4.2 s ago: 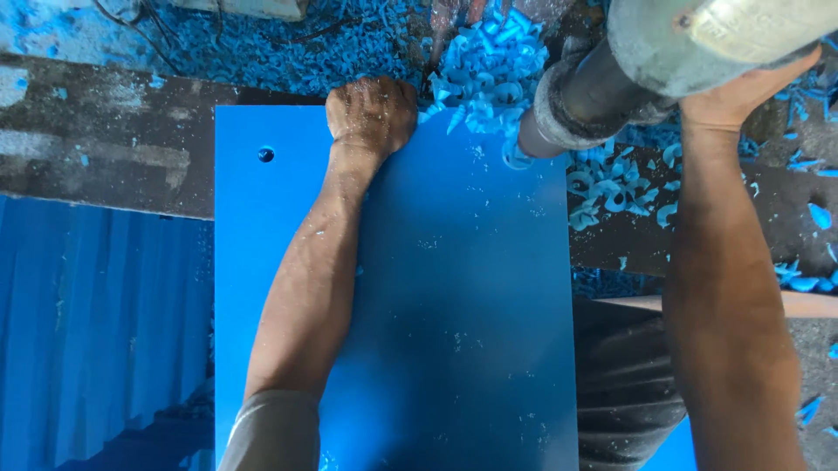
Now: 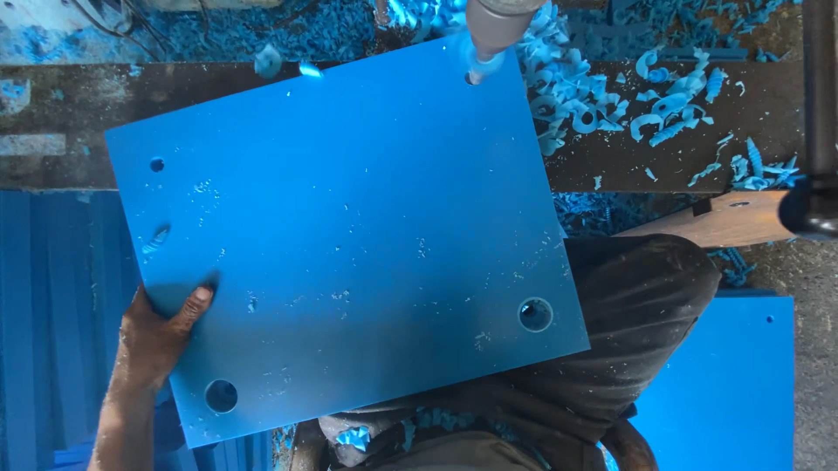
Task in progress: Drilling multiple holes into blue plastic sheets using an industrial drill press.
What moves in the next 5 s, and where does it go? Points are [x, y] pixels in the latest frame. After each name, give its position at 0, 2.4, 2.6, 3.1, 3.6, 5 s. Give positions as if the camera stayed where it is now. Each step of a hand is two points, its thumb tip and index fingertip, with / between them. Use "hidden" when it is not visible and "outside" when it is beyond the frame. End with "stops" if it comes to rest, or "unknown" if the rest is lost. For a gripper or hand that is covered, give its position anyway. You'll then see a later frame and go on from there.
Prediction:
left hand: [209, 296]/[167, 275] [383, 37]/[382, 53] [380, 45]/[383, 54] [382, 43]/[381, 54] [386, 31]/[375, 57] [380, 35]/[371, 59]

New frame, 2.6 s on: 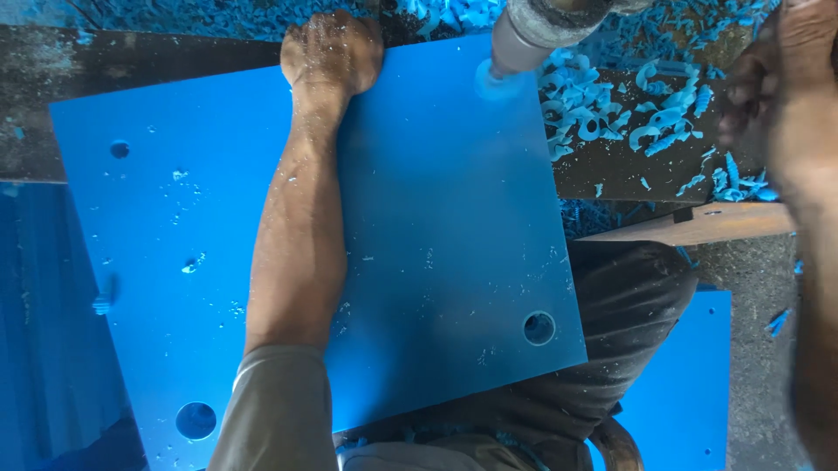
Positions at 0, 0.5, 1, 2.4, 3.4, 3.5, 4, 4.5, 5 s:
drill press feed lever: hidden hidden [809, 31] outside outside outside outside outside outside
left hand: [359, 38]/[361, 46] [361, 35]/[358, 47] [366, 23]/[351, 49] [360, 26]/[348, 51] [361, 38]/[357, 37] [361, 41]/[357, 38] [360, 34]/[352, 41] [365, 22]/[349, 38] [368, 33]/[360, 32]
right hand: [819, 42]/[762, 80] [778, 8]/[766, 89] [751, 27]/[752, 86] [718, 23]/[743, 11] outside outside/[714, 3] outside/[722, 27] outside/[731, 13] outside/[730, 8]

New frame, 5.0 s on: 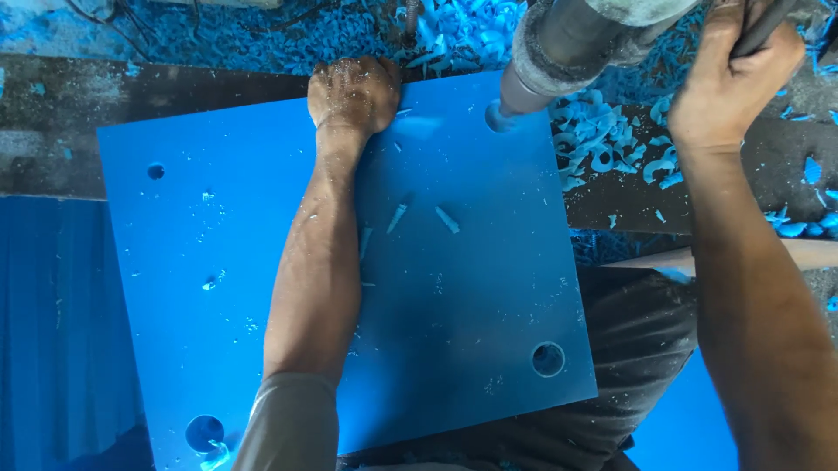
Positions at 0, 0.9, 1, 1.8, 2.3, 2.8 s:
right hand: [727, 3]/[724, 53] [733, 14]/[735, 46] [733, 5]/[734, 38] [724, 6]/outside [726, 10]/outside outside

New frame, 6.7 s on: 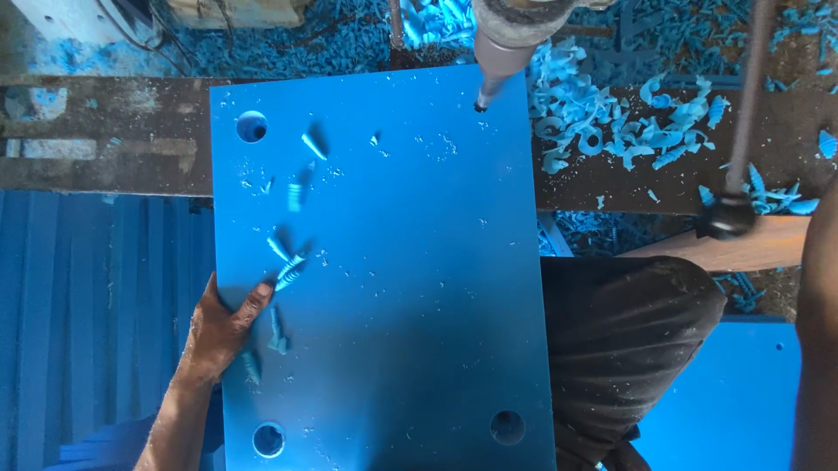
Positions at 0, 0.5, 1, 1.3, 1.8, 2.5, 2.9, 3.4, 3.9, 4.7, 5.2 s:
blue plastic sheet with corner holes: [380, 268] [381, 255] [393, 262] [389, 262] [389, 263] [386, 270] [389, 274] [390, 272] [391, 274] [398, 276] [397, 277]
drill press feed lever: hidden [696, 96] [678, 57] [691, 52] [715, 41] [754, 23] [748, 21] [753, 19] [744, 22] [742, 17] [732, 13]
left hand: [268, 297]/[240, 269] [285, 246]/[219, 188] [373, 59]/[378, 42] [373, 58]/[369, 52] [364, 53]/[356, 52] [365, 59]/[350, 71] [366, 65]/[353, 78] [369, 61]/[354, 81] [367, 63]/[349, 79] [373, 68]/[359, 88] [373, 71]/[362, 90]

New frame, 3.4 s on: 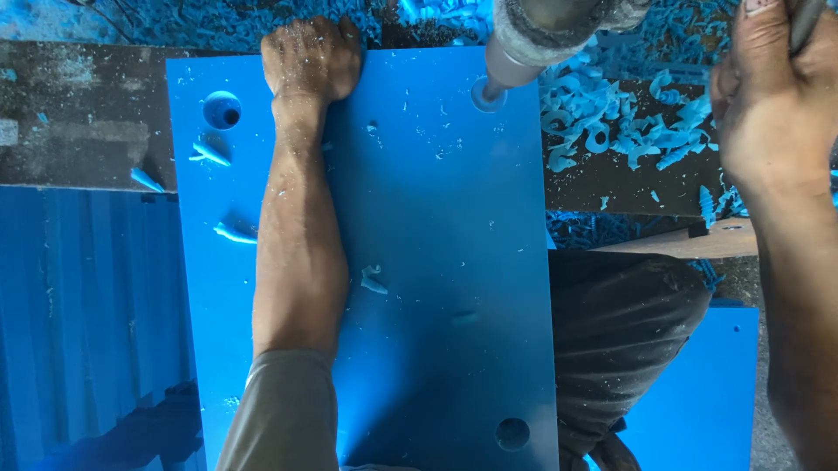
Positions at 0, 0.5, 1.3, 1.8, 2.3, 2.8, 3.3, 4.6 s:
blue plastic sheet with corner holes: [367, 262] [367, 264] [375, 266] [374, 266] [376, 267] [377, 268] [381, 274] [383, 275]
drill press feed lever: [807, 22] [790, 22] [788, 14] [775, 7] [775, 1] outside outside outside
left hand: [344, 20]/[326, 43] [342, 23]/[320, 40] [349, 29]/[332, 52] [349, 33]/[335, 55] [351, 36]/[337, 47] [354, 39]/[339, 47] [358, 30]/[344, 57] [356, 31]/[345, 56]
right hand: [761, 4]/[747, 72] [747, 12]/[739, 59] outside/[735, 47] outside/[728, 44] outside/[731, 32] outside/[734, 19] outside/[740, 11] outside

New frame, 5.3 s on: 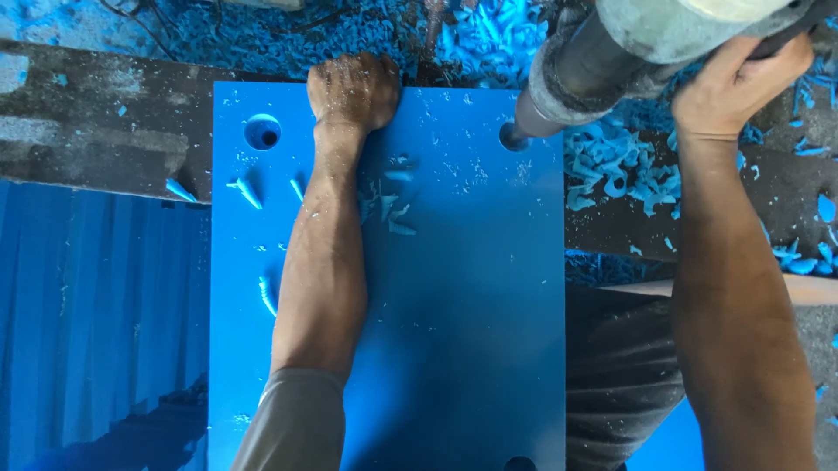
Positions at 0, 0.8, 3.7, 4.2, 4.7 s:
blue plastic sheet with corner holes: [388, 294] [387, 291] [405, 260] [325, 288] [309, 295]
drill press feed lever: [780, 39] [782, 25] hidden hidden [775, 68]
left hand: [387, 61]/[368, 78] [387, 57]/[369, 79] outside/[390, 441] outside/[282, 449] [197, 463]/[232, 447]
right hand: [751, 31]/[766, 19] [744, 16]/outside unknown

